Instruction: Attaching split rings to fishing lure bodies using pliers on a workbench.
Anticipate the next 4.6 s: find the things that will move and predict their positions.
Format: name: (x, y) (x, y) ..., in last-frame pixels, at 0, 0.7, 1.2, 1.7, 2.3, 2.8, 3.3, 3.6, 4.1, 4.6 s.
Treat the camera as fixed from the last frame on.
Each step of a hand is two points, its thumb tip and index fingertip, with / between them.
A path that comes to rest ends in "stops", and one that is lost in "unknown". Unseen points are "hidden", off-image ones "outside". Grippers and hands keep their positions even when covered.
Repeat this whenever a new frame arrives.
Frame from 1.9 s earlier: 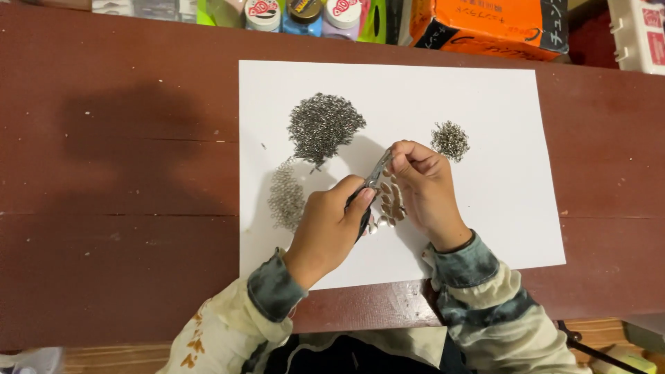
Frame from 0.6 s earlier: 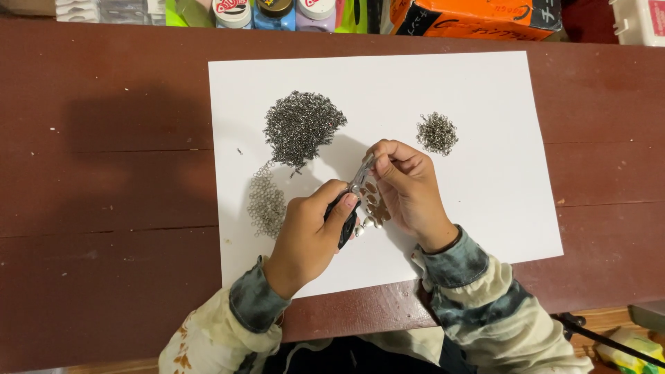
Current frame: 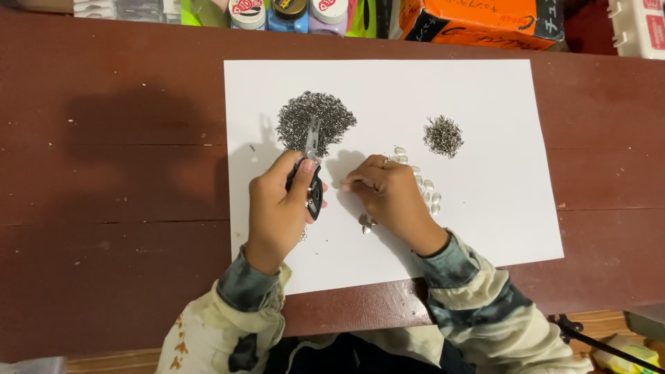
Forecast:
black-handled split ring pliers: (310, 161) (320, 169) (318, 169) (308, 169) (303, 168) (302, 167) (346, 194) stops
small metal swivel with split ring: (342, 187) hidden hidden hidden hidden hidden (373, 164) stops
left hand: (306, 162)/(319, 169) (314, 169)/(326, 180) (313, 172)/(326, 181) (304, 176)/(314, 189) (296, 174)/(307, 183) (297, 172)/(310, 182) (345, 195)/(343, 215) (348, 195)/(348, 211) (347, 201)/(348, 216) (349, 198)/(350, 220)
right hand: (350, 185)/(346, 182) (350, 184)/(350, 181) (345, 186)/(339, 182) (352, 180)/(343, 178) (338, 191)/(336, 188) (342, 189)/(341, 188) (376, 164)/(376, 168) (371, 165)/(372, 169) (376, 167)/(378, 170) (377, 168)/(379, 163)

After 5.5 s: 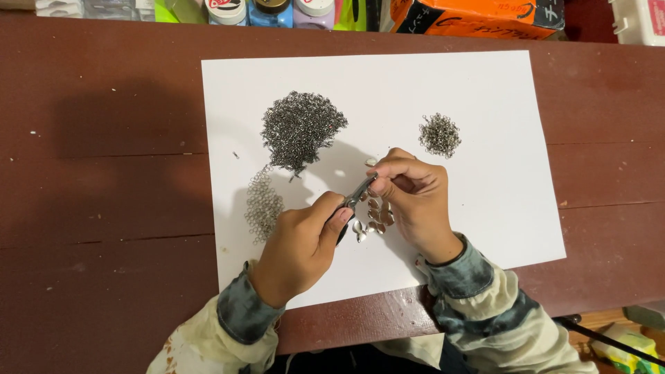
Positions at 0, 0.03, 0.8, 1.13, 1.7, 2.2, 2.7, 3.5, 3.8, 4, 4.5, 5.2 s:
left hand: (343, 207)/(347, 223) (343, 208)/(347, 223) (343, 214)/(350, 220) (347, 215)/(352, 208) (349, 217)/(353, 211) (349, 224)/(352, 212) (346, 222)/(350, 214) (348, 221)/(352, 223) (346, 221)/(349, 218) (344, 220)/(347, 214) (346, 221)/(348, 212) (348, 223)/(352, 210)
right hand: (364, 183)/(367, 174) (365, 182)/(368, 174) (365, 185)/(369, 175) (375, 179)/(375, 170) (377, 184)/(378, 174) stops

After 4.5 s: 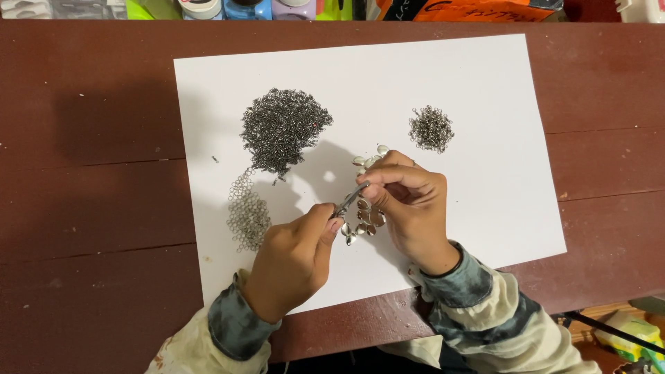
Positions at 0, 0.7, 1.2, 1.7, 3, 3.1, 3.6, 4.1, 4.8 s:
small metal swivel with split ring: (367, 183) (369, 185) (363, 179) (365, 180) (370, 184) (374, 184) (374, 193) stops
left hand: (334, 226)/(337, 216) (336, 229)/(341, 214) (330, 225)/(333, 224) (332, 226)/(336, 231) (339, 229)/(341, 235) (343, 230)/(346, 238) (331, 224)/(334, 212) (333, 231)/(332, 225) (330, 231)/(329, 227)
right hand: (366, 188)/(364, 180) (365, 192)/(366, 179) (371, 188)/(372, 180) (370, 190)/(379, 177) (376, 186)/(387, 165) (377, 188)/(388, 159) (377, 188)/(385, 145) (374, 192)/(385, 131) (375, 191)/(383, 125)

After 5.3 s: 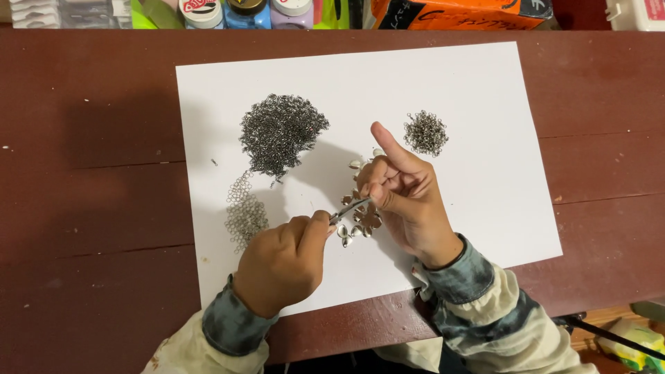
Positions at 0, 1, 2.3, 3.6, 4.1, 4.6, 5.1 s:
black-handled split ring pliers: (335, 218) (339, 222) (337, 220) (329, 215) (325, 208) (409, 134) (339, 123)
small metal swivel with split ring: (369, 198) (370, 195) (367, 194) (360, 191) (355, 189) (446, 128) hidden
left hand: (326, 226)/(321, 214) (333, 233)/(331, 237) (326, 231)/(328, 232) (327, 228)/(325, 219) (324, 215)/(334, 214) (427, 147)/(423, 136) (347, 129)/(352, 122)
right hand: (370, 191)/(377, 128) (369, 192)/(381, 118) (368, 193)/(386, 117) (365, 195)/(393, 118) (358, 186)/(391, 111) (449, 128)/(502, 59) (417, 134)/(422, 106)

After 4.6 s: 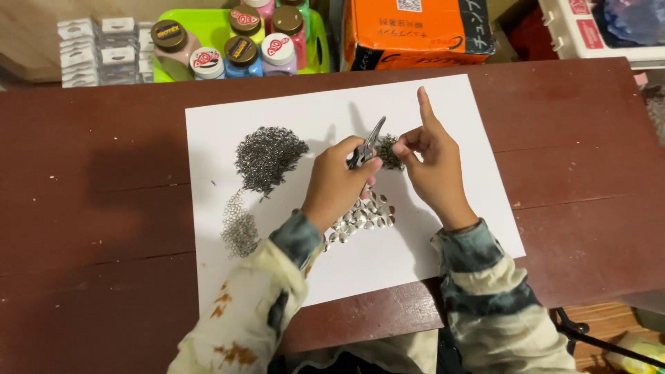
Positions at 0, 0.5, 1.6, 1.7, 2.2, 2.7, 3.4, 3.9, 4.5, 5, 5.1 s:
black-handled split ring pliers: (363, 154) (302, 148) (182, 178) (183, 178) (175, 181) stops
left hand: (377, 162)/(375, 155) (308, 152)/(314, 147) (186, 178)/(201, 183) (188, 179)/(202, 184) (181, 181)/(198, 190) (182, 180)/(199, 191) (182, 181)/(199, 193) (179, 183)/(198, 196) stops
right hand: (397, 148)/(425, 91) (370, 153)/(370, 131) (272, 197)/(274, 198) (269, 194)/(270, 197) (254, 192)/(250, 195) (255, 193)/(255, 195) (258, 194)/(258, 196) (263, 198)/(261, 201) (258, 202)/(257, 203) (264, 200)/(259, 199) (268, 202)/(263, 203)

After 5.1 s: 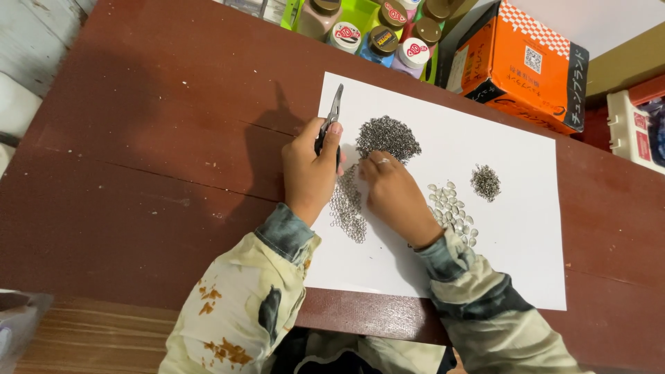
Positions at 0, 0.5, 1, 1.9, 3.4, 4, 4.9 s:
black-handled split ring pliers: (330, 122) (406, 191) (408, 201) (411, 202) (407, 205) stops
small metal swivel with split ring: hidden (432, 175) (433, 180) (433, 182) (433, 188) stops
left hand: (335, 124)/(340, 142) (405, 198)/(410, 200) (411, 206)/(415, 212) (409, 203)/(414, 216) (405, 205)/(403, 224) (400, 209)/(396, 223) (403, 212)/(401, 219)
right hand: (371, 176)/(364, 175) (432, 175)/(431, 183) (428, 177)/(427, 182) (430, 181)/(429, 185) (424, 190)/(425, 187) stops

